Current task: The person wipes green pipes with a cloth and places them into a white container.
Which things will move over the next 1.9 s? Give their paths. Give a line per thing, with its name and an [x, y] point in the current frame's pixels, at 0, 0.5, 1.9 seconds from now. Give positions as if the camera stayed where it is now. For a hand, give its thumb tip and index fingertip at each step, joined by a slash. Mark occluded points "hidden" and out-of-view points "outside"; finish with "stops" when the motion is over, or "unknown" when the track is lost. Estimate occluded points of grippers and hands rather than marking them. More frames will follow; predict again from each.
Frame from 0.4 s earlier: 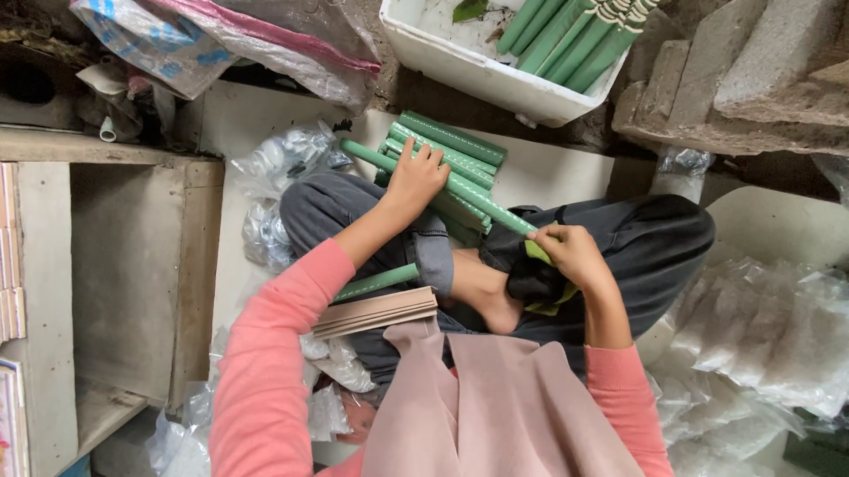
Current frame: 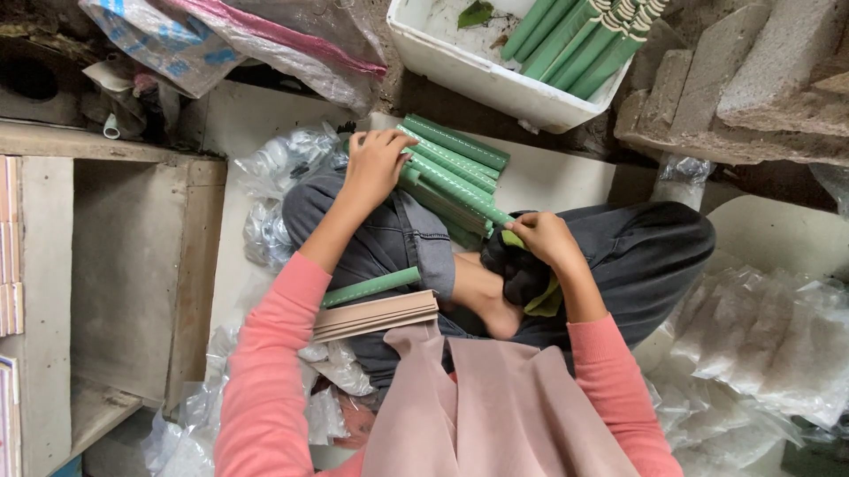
green pipe: [459, 188] [451, 182] [446, 279]
black and lime-green cloth: [528, 273] [519, 273] [590, 253]
left hand: [409, 155]/[415, 144] [410, 179]/[430, 168] [323, 343]/[398, 253]
right hand: [508, 221]/[510, 227] [486, 222]/[505, 225] [666, 206]/[648, 179]

